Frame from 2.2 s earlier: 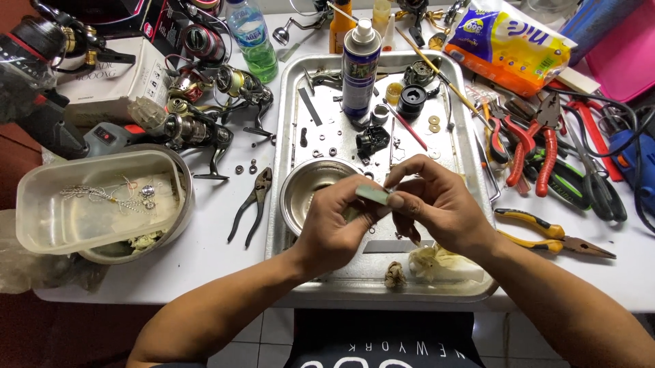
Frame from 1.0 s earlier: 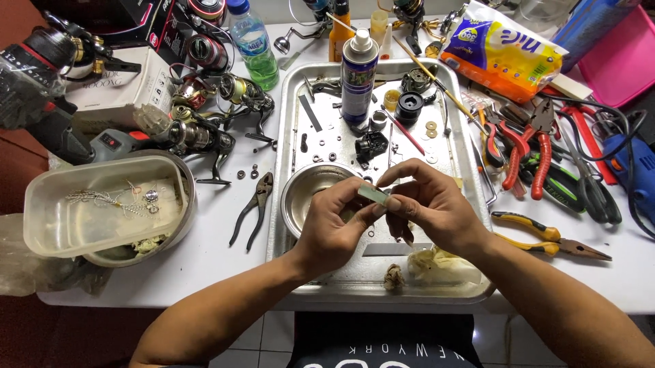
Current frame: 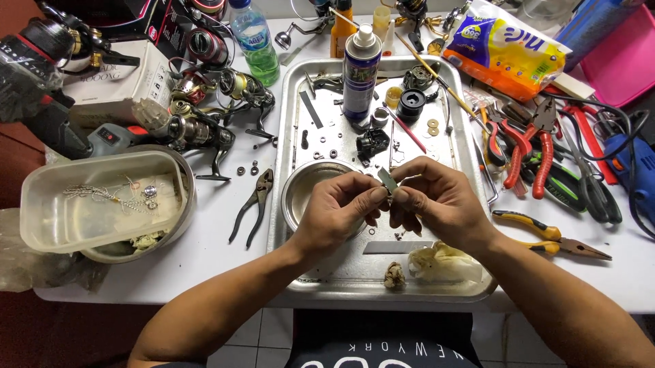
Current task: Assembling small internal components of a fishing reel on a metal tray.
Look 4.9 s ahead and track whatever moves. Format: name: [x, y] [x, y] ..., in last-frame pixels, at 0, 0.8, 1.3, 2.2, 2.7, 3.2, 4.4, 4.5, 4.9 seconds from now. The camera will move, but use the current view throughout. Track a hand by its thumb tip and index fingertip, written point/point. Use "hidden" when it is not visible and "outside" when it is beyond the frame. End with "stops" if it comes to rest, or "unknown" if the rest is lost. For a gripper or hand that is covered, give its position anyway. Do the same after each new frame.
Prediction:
small gray-green sandpaper strip: [388, 181] [390, 179] [387, 186] [390, 186] [389, 192] [381, 187] [391, 185] [385, 190] [377, 198]
brass reel gear with metal shaft: [379, 198] [381, 199] [379, 199] [359, 208] [365, 207] [372, 206] [367, 204] [358, 210] [361, 216]
left hand: [382, 190]/[386, 190] [388, 198]/[390, 187] [382, 191]/[388, 189] [387, 198]/[395, 201] [387, 202]/[388, 206] [391, 202]/[387, 208] [386, 199]/[396, 203] [394, 203]/[400, 208] [394, 211]/[392, 214]

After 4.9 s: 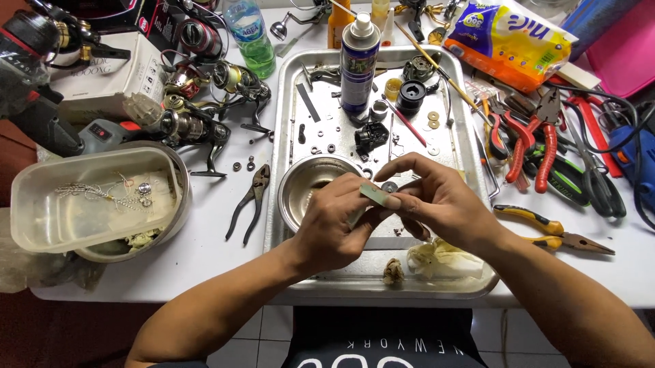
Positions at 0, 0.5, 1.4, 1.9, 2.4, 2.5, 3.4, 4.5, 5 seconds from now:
small gray-green sandpaper strip: [375, 194] [377, 196] [375, 191] [405, 182] [379, 209] [380, 210] [414, 187] [394, 190] [396, 191]
left hand: [392, 208]/[390, 212] [387, 204]/[388, 207] [384, 205]/[385, 201] [382, 199]/[388, 196] [388, 208]/[393, 203] [387, 209]/[393, 203] [386, 208]/[392, 202] [387, 205]/[389, 201] [379, 207]/[383, 201]
right hand: [389, 201]/[380, 179] [390, 205]/[375, 179] [388, 199]/[373, 177] [419, 186]/[412, 183] [388, 209]/[396, 208] [392, 210]/[393, 201] [424, 186]/[420, 180] [412, 188]/[399, 179] [412, 198]/[396, 172]

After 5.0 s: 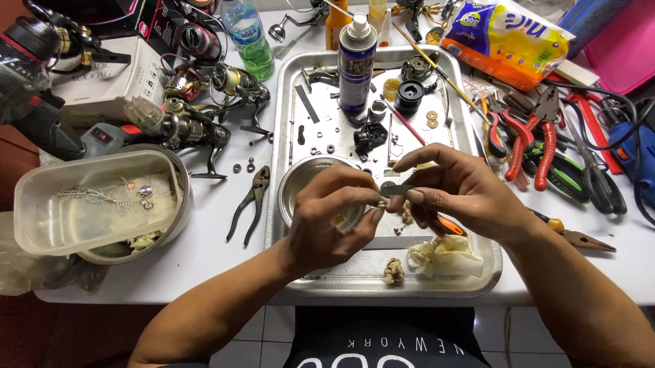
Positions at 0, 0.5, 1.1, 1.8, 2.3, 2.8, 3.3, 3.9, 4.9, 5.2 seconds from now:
small gray-green sandpaper strip: [395, 190] [388, 192] [385, 208] [389, 187] [394, 191] [391, 202] [386, 206] [387, 195] [391, 219] [394, 209]
brass reel gear with metal shaft: [355, 214] [356, 211] [344, 198] [359, 208] [373, 213] [367, 219] [367, 221] [363, 214] hidden hidden
left hand: [379, 206]/[382, 200] [379, 200]/[381, 199] [365, 190]/[366, 196] [380, 200]/[384, 198] [389, 210]/[393, 205] [390, 211]/[392, 207] [390, 215]/[388, 211] [386, 205]/[387, 206] [386, 215]/[391, 212] [388, 210]/[392, 209]
right hand: [411, 197]/[395, 171] [399, 194]/[391, 187] [411, 240]/[410, 245] [401, 197]/[391, 196] [411, 193]/[410, 205] [401, 207]/[400, 218] [400, 207]/[404, 215] [397, 200]/[397, 213] [397, 222]/[400, 234] [401, 214]/[403, 228]

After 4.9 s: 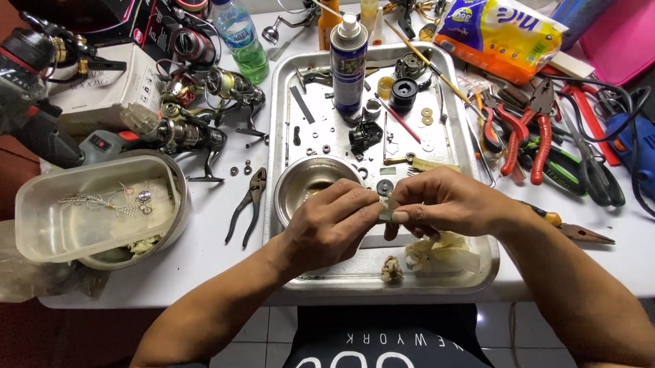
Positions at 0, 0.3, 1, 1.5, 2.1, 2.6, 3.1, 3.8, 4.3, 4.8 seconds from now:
small gray-green sandpaper strip: [386, 216] [388, 206] [387, 191] [382, 184] [378, 193] [381, 194] [377, 196] [381, 178] stops
left hand: [379, 212]/[385, 209] [380, 206]/[385, 206] [381, 200]/[384, 203] [386, 206]/[381, 197] [381, 198]/[384, 199] [377, 197]/[381, 201] [378, 196]/[385, 199] [377, 195]/[382, 190] [378, 194]/[382, 187] [380, 195]/[382, 184]
right hand: [392, 219]/[395, 230] [395, 211]/[398, 225] [398, 199]/[400, 206] [391, 194]/[390, 207] [385, 202]/[389, 213] [387, 199]/[388, 212] [385, 197]/[386, 208] [390, 185]/[385, 207] [392, 178]/[385, 200] [391, 180]/[384, 198]

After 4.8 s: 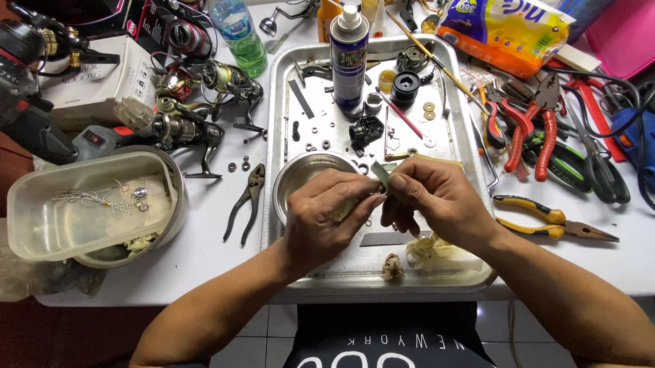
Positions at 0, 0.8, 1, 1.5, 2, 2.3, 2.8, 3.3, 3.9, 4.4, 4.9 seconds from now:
small gray-green sandpaper strip: [380, 173] [381, 185] [384, 184] [388, 186] [391, 172] [382, 197] [377, 194] [379, 195] [382, 189] [387, 172] [375, 192]
right hand: [392, 178]/[386, 197] [387, 193]/[390, 204] [387, 192]/[395, 208] [391, 196]/[388, 212] [404, 179]/[389, 182] [391, 198]/[398, 200] [385, 194]/[390, 213] [388, 195]/[386, 216] [386, 190]/[381, 214] [398, 175]/[390, 196] [384, 193]/[382, 211]

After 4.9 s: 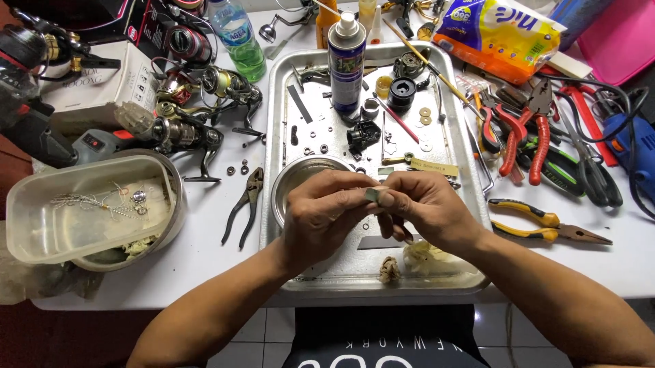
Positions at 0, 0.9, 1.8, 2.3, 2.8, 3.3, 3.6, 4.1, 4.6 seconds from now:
small gray-green sandpaper strip: [372, 195] [376, 200] [380, 200] [381, 200] [382, 204] [384, 189] [390, 192] [381, 200] [388, 193]
right hand: [380, 195]/[379, 213] [382, 200]/[384, 219] [385, 202]/[385, 216] [388, 204]/[383, 212] [384, 205]/[376, 214] [391, 188]/[385, 204] [396, 186]/[394, 202] [386, 203]/[382, 220] [394, 191]/[391, 206]

